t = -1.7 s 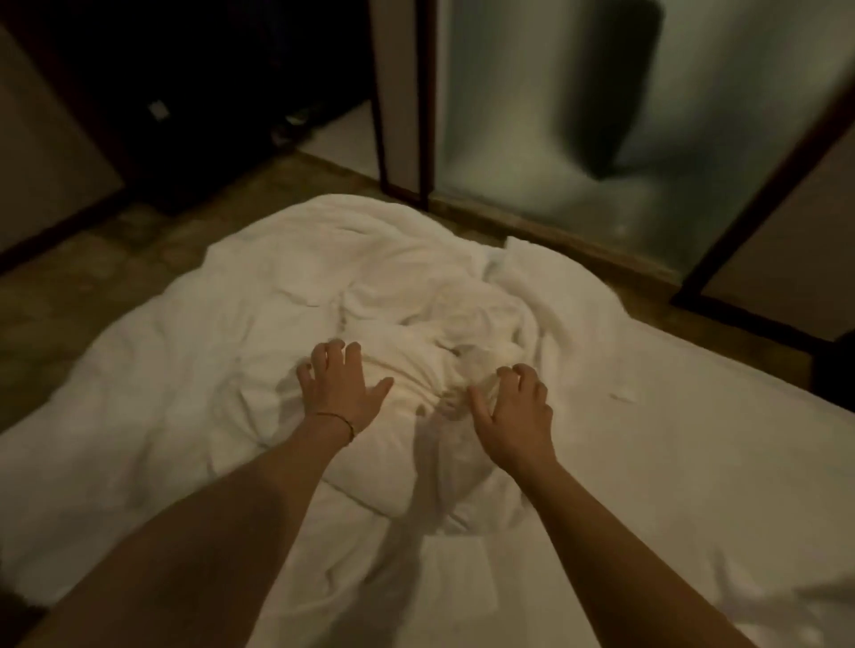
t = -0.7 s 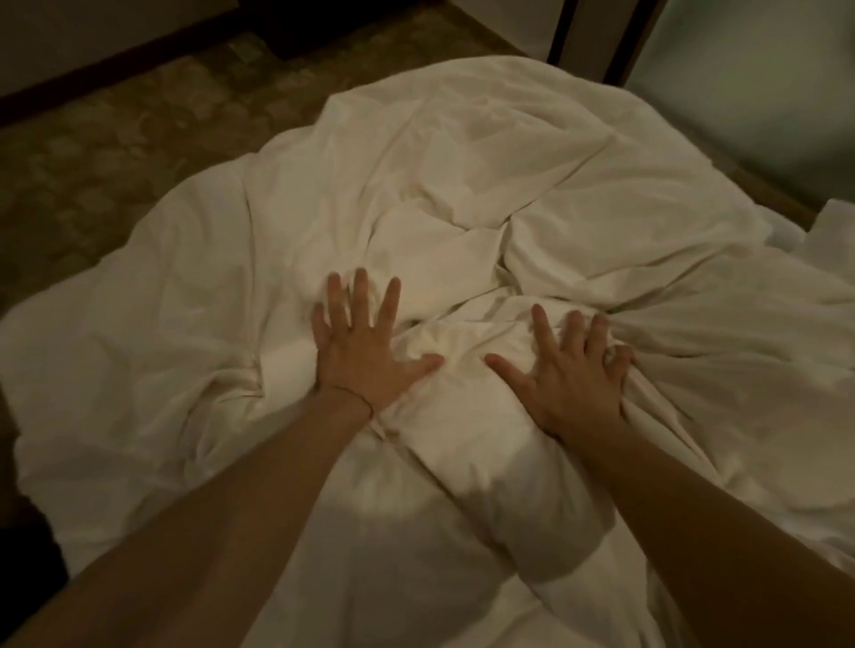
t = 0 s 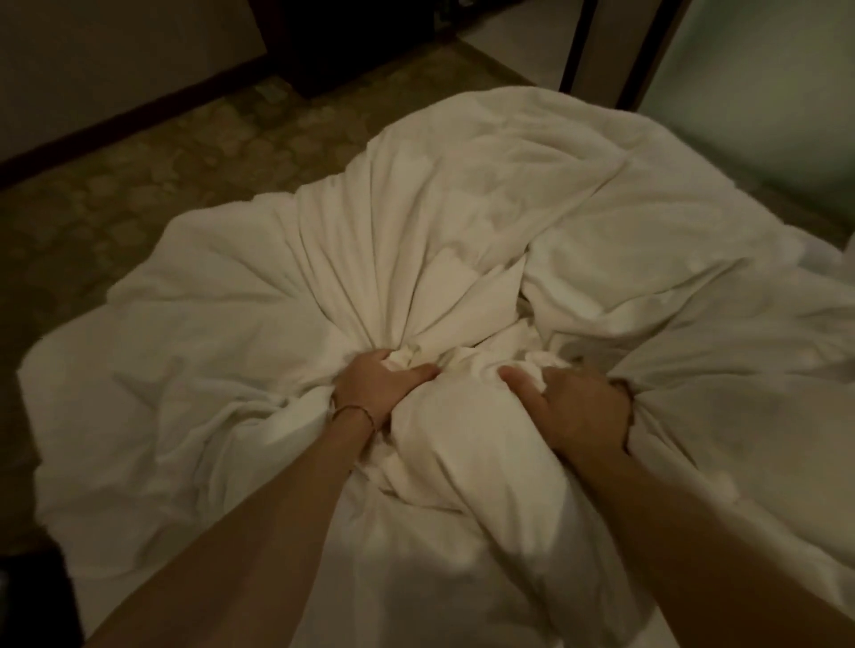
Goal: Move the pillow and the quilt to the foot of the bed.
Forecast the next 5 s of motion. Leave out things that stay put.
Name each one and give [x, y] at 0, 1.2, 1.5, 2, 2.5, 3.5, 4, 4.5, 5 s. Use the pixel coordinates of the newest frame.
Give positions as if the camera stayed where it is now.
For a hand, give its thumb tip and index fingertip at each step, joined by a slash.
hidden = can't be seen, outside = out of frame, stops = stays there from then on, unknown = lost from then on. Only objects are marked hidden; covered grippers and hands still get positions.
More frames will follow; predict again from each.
white quilt: [454, 361] [431, 260] [447, 273] [489, 280] [494, 306] hidden hidden hidden hidden
left hand: [445, 363]/[418, 370] [416, 419]/[255, 156] [431, 354]/[343, 207] [484, 336]/[425, 258] [478, 322]/[437, 299] unknown
right hand: [509, 370]/[541, 382] [389, 182]/[419, 297] [520, 224]/[589, 195] [543, 261]/[589, 251] [546, 276]/[570, 320] unknown

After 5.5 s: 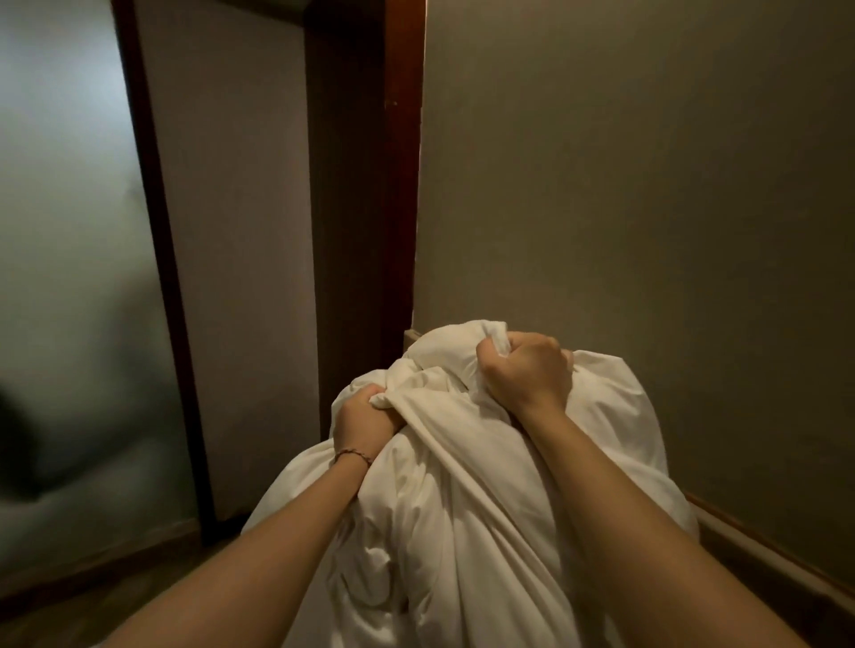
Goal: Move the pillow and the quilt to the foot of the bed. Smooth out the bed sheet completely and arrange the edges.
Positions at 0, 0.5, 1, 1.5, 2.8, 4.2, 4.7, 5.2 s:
white quilt: [474, 494] [484, 618] outside hidden hidden hidden hidden hidden
left hand: [390, 401]/[391, 414] outside/[422, 582] outside/[412, 620] outside unknown
right hand: [491, 338]/[510, 373] [506, 600]/[548, 572] outside/[599, 624] outside unknown

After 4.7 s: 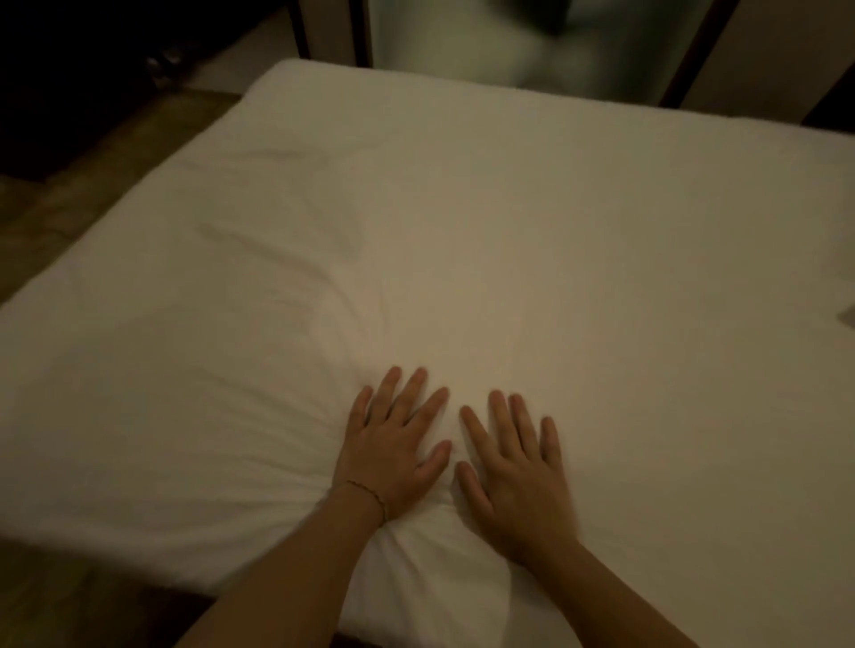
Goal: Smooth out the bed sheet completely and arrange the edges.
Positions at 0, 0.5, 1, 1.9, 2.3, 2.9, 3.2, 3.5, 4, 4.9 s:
left hand: [444, 445]/[441, 393] [449, 546]/[443, 409] [420, 521]/[400, 451] [378, 527]/[373, 464] [411, 579]/[403, 498] [230, 488]/[216, 434] [303, 449]/[311, 400] [253, 350]/[253, 311] [210, 239]/[201, 216] [279, 188]/[285, 168]
right hand: [461, 464]/[468, 408] [455, 503]/[454, 484] [486, 613]/[502, 496] [511, 618]/[528, 517] [459, 635]/[472, 538] outside/[332, 526] [304, 493]/[303, 431] [291, 393]/[287, 348] [296, 273]/[298, 248] [297, 205]/[290, 184]

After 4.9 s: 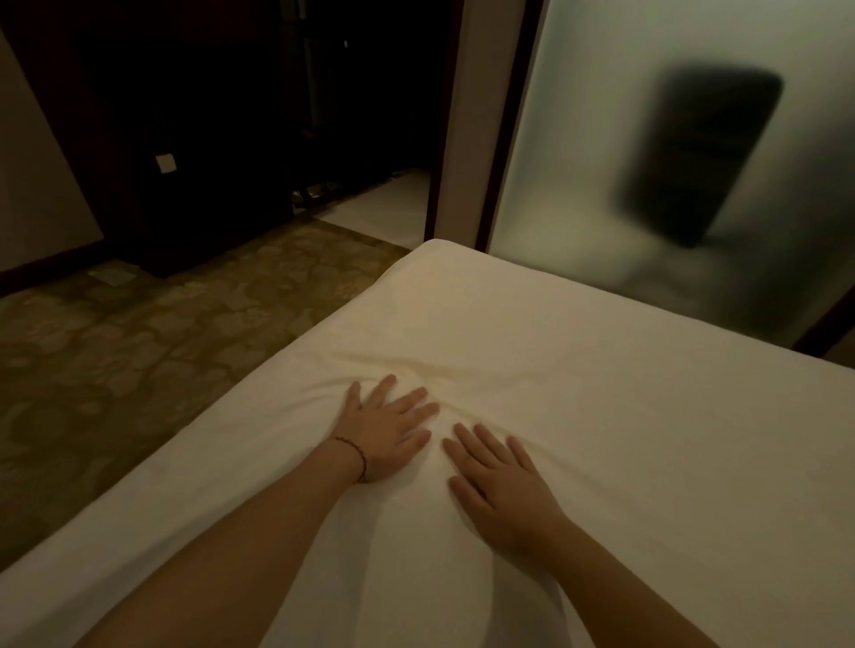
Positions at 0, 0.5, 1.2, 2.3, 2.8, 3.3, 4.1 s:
left hand: [429, 428]/[437, 396] [429, 351]/[420, 327] [410, 322]/[394, 302] outside outside outside unknown
right hand: [455, 474]/[446, 432] [462, 391]/[463, 360] [481, 367]/[494, 342] outside outside unknown

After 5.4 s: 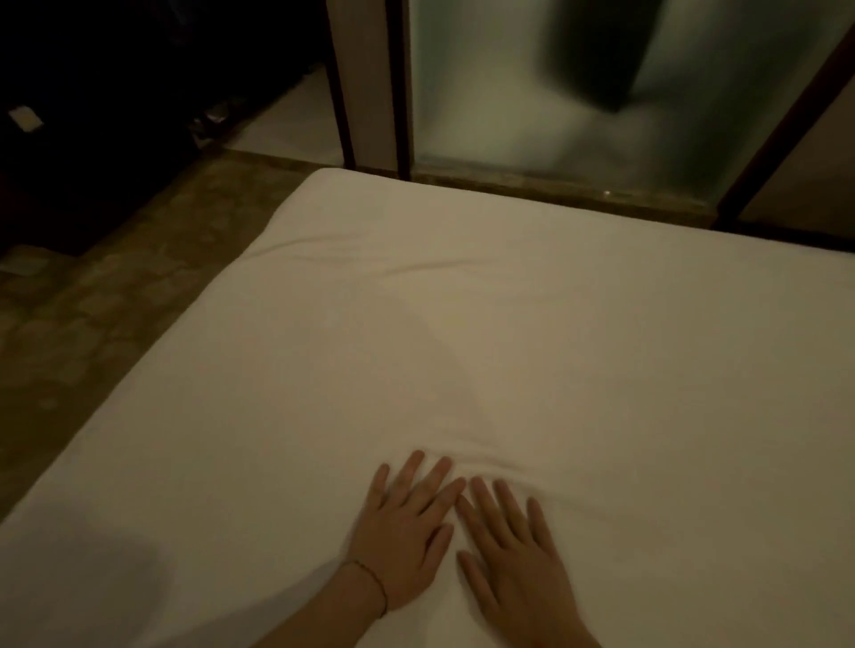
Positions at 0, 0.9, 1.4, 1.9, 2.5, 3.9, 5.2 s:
left hand: [444, 531]/[454, 485] [445, 279]/[452, 262] [414, 214]/[413, 199] [371, 246]/[378, 235] [284, 226]/[273, 215] [417, 198]/[419, 190] [490, 248]/[480, 230]
right hand: [464, 554]/[464, 502] [457, 285]/[457, 264] [483, 224]/[489, 206] [389, 240]/[380, 223] [314, 217]/[310, 200] [484, 215]/[495, 200] [574, 261]/[585, 244]

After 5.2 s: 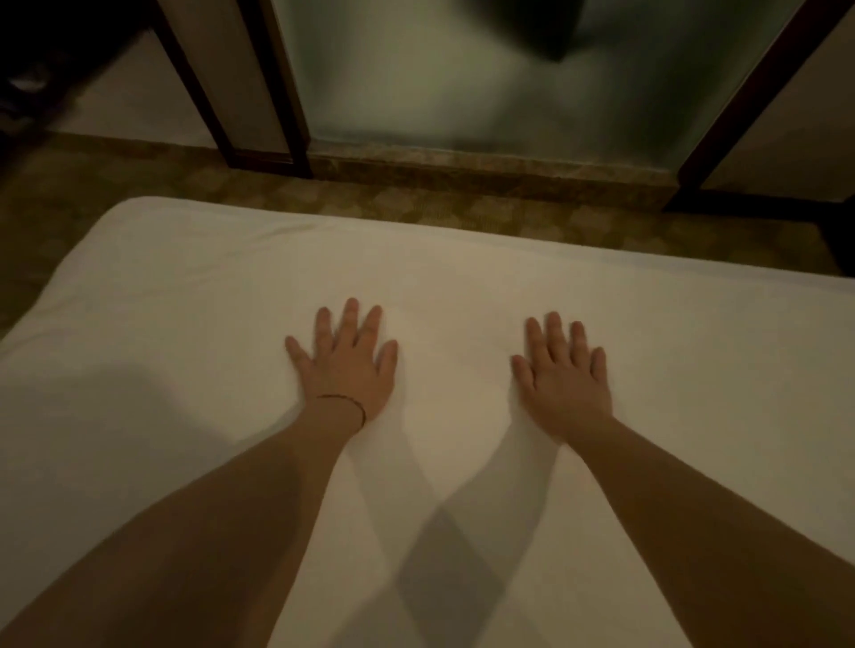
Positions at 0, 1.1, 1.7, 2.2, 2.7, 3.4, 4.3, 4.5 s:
left hand: [391, 344]/[374, 307] outside outside outside unknown
right hand: [521, 357]/[536, 320] outside outside unknown

